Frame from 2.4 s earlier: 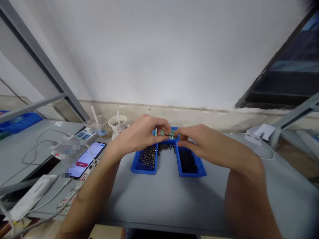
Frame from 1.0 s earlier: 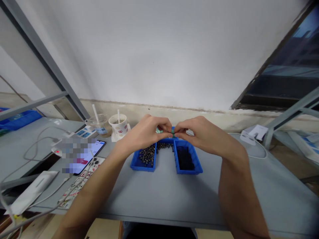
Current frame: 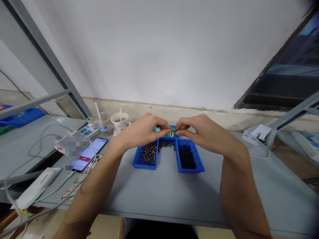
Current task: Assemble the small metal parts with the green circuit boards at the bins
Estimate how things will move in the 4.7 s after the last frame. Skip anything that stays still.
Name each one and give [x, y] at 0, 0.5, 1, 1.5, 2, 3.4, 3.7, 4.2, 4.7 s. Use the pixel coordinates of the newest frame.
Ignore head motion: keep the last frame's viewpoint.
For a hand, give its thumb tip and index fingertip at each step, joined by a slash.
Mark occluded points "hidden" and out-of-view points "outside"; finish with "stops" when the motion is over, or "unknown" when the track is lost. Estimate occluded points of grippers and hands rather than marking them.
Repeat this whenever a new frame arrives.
thin black sleeve piece: [174, 131] [174, 131] [179, 119] [179, 130] [179, 134] [178, 137] [178, 139] [178, 141] [176, 138]
left hand: [169, 131]/[171, 135] [170, 130]/[171, 134] [175, 121]/[175, 123] [175, 131]/[177, 138] [173, 134]/[173, 143] [174, 138]/[176, 146] [175, 139]/[176, 146] [175, 141]/[177, 150] [174, 139]/[175, 148]
right hand: [179, 132]/[179, 136] [180, 132]/[180, 136] [186, 122]/[184, 123] [188, 130]/[182, 134] [186, 136]/[180, 139] [189, 138]/[180, 143] [189, 139]/[179, 144] [189, 142]/[179, 146] [188, 137]/[181, 143]

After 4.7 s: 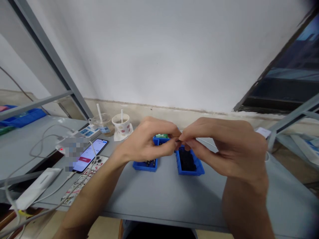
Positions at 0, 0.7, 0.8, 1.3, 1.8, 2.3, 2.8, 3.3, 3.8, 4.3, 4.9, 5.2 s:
right hand: [190, 139]/[183, 145] [190, 144]/[182, 150] [189, 143]/[180, 149] [187, 140]/[178, 144] [188, 141]/[179, 146] [187, 142]/[177, 145] [187, 141]/[179, 145] [187, 140]/[178, 143] [185, 141]/[178, 145] stops

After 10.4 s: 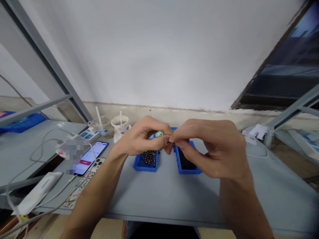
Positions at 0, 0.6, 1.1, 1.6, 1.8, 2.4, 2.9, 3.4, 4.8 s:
thin black sleeve piece: [168, 141] [170, 143] [168, 139] [169, 140] [169, 143] [168, 140] [169, 137] [170, 143] [170, 148]
left hand: [173, 140]/[171, 151] [175, 143]/[172, 152] [173, 142]/[173, 150] [174, 143]/[172, 151] [173, 141]/[170, 151] [170, 140]/[171, 150] [171, 141]/[170, 149] [171, 144]/[171, 152] [165, 147]/[168, 155]
right hand: [182, 140]/[172, 150] [182, 141]/[171, 150] [181, 140]/[172, 145] [182, 140]/[170, 147] [181, 141]/[170, 149] [181, 140]/[170, 147] [179, 139]/[170, 141] [180, 143]/[174, 149] [181, 145]/[174, 153]

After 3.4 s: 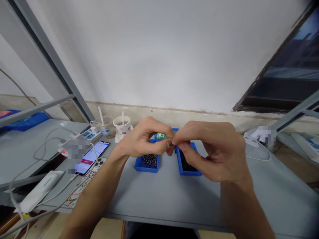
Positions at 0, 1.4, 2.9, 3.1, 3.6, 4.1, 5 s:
thin black sleeve piece: [171, 144] [171, 149] [170, 148] [170, 151] [170, 151] [228, 104] [186, 122]
left hand: [172, 145]/[172, 153] [166, 148]/[169, 156] [165, 149]/[168, 157] [163, 150]/[168, 159] [163, 149]/[170, 158] [185, 159]/[186, 162] [184, 133]/[182, 133]
right hand: [181, 145]/[175, 150] [182, 146]/[176, 154] [182, 146]/[174, 154] [183, 149]/[174, 156] [181, 149]/[174, 157] [232, 103]/[231, 103] [192, 128]/[192, 127]

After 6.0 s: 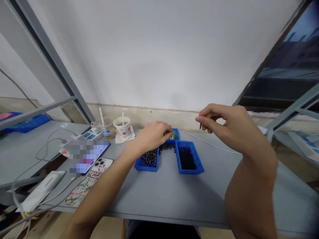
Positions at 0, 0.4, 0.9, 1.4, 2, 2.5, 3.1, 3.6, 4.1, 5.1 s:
small metal part with dark stem: hidden hidden hidden hidden hidden [173, 144] [174, 137] [175, 127] [175, 126] [179, 121]
left hand: [172, 134]/[171, 136] [166, 144]/[166, 146] [166, 146]/[166, 149] [166, 149]/[167, 151] [166, 152]/[168, 154] [172, 144]/[174, 144] [172, 138]/[173, 137] [175, 130]/[173, 129] [178, 129]/[174, 122] [178, 122]/[177, 122]
right hand: [195, 117]/[200, 124] [196, 130]/[198, 132] [193, 133]/[193, 130] [192, 134]/[191, 130] [191, 136]/[188, 133] [185, 135]/[179, 138] [176, 138]/[179, 143] [178, 129]/[176, 132] [179, 127]/[176, 130] [183, 121]/[177, 122]

